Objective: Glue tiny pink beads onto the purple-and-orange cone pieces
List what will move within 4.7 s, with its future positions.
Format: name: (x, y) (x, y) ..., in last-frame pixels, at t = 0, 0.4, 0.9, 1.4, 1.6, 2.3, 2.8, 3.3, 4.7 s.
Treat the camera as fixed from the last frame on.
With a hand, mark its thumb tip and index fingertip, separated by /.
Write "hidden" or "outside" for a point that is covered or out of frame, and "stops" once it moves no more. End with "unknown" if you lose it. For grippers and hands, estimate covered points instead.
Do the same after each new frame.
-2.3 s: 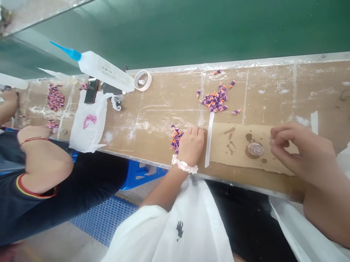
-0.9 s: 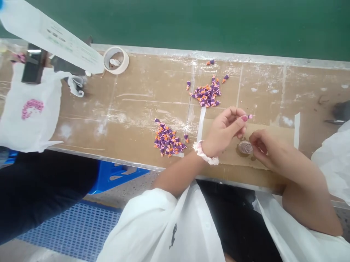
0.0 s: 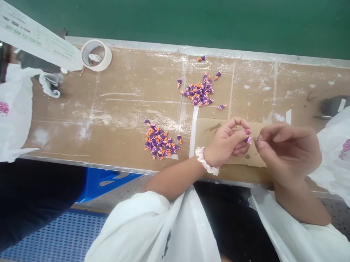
purple-and-orange cone piece: (249, 139) (251, 141) (250, 143) (232, 117) (200, 90) hidden hidden hidden hidden
tiny pink bead: hidden hidden hidden hidden hidden hidden (245, 121) (255, 135) hidden
left hand: (259, 130)/(246, 131) (261, 131)/(247, 132) (261, 135)/(247, 133) (231, 106)/(228, 112) (197, 86)/(199, 86) (219, 102)/(220, 101) (249, 124)/(244, 124) (258, 134)/(253, 139) (253, 140)/(257, 146)
right hand: (258, 143)/(277, 145) (256, 147)/(268, 151) (253, 150)/(260, 157) (252, 137)/(254, 131) (256, 127)/(255, 123) (238, 99)/(234, 106) (247, 118)/(247, 122) (255, 137)/(254, 134) (256, 139)/(257, 142)

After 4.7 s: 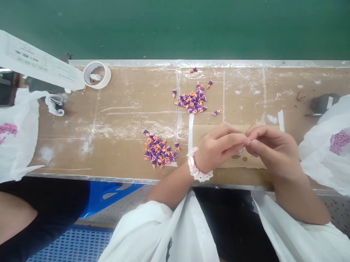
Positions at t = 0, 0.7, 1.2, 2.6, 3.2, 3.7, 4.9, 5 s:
purple-and-orange cone piece: (177, 147) (177, 147) (177, 147) hidden (190, 127) (244, 144) stops
tiny pink bead: hidden (250, 143) (251, 146) hidden hidden (254, 150) hidden hidden
left hand: (245, 144)/(249, 148) (253, 143)/(244, 145) (252, 148)/(246, 149) (171, 148)/(176, 151) (190, 131)/(191, 136) (252, 141)/(242, 146) (258, 147)/(244, 149) (259, 147)/(244, 149)
right hand: (248, 142)/(249, 145) (250, 146)/(266, 151) (251, 149)/(262, 157) (247, 152)/(249, 156) (254, 149)/(261, 155) (258, 153)/(272, 158) (256, 155)/(263, 160) (256, 156)/(262, 160)

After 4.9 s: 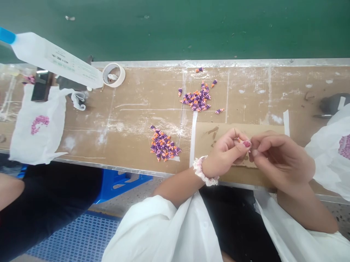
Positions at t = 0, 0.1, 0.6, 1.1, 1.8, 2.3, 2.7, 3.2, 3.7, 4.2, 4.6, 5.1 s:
purple-and-orange cone piece: (243, 141) (242, 141) (243, 141) (243, 140) (243, 140) (244, 141) (248, 144) (249, 145) (246, 140) (237, 140) (232, 144) (235, 145)
left hand: (255, 143)/(243, 146) (256, 143)/(243, 146) (257, 143)/(244, 145) (258, 141)/(243, 145) (256, 144)/(245, 146) (252, 145)/(245, 146) (252, 142)/(245, 146) (253, 140)/(246, 146) (251, 135)/(244, 141) (251, 143)/(244, 140) (245, 142)/(241, 138) (248, 143)/(243, 135)
right hand: (255, 153)/(260, 156) (255, 153)/(260, 157) (255, 154)/(258, 154) (255, 153)/(257, 153) (253, 154)/(263, 158) (251, 150)/(263, 156) (254, 152)/(266, 156) (257, 150)/(264, 151) (253, 144)/(257, 137) (245, 148)/(249, 144) (243, 152)/(246, 146) (244, 152)/(247, 147)

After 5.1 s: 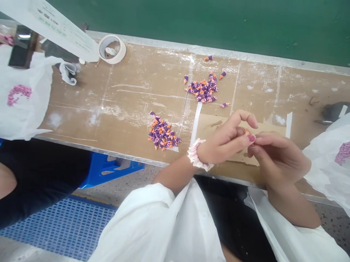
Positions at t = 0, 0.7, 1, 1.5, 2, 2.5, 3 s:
left hand: (259, 137)/(252, 129) (197, 95)/(199, 96) (212, 115)/(193, 76) (224, 103)/(214, 75) (219, 81)/(222, 65) (216, 89)/(222, 81) (191, 120)/(204, 107)
right hand: (248, 148)/(256, 141) (253, 142)/(254, 141) (255, 141)/(254, 140) (257, 138)/(256, 139) (260, 134)/(255, 137) (293, 146)/(284, 141) (326, 140)/(331, 143)

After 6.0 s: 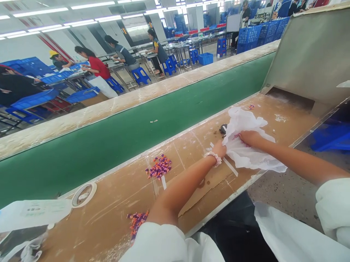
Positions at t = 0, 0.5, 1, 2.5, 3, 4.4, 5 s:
bunch of tiny pink beads: (240, 136) (245, 134) (245, 134) hidden hidden (194, 153) (194, 153)
right hand: (240, 141)/(241, 137) (241, 134)/(241, 130) (242, 135)/(243, 134) unknown

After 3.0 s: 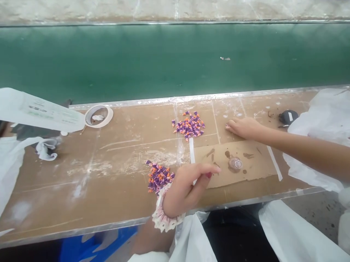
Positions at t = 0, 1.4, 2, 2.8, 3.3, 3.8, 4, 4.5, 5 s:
left hand: (208, 173)/(220, 175) (210, 157)/(214, 147) (213, 157)/(215, 145) (216, 157)/(219, 145) (218, 152)/(220, 147) (218, 151)/(219, 151) stops
right hand: (228, 129)/(232, 131) (241, 125)/(249, 129) (235, 125)/(236, 125) (251, 126)/(252, 129) unknown

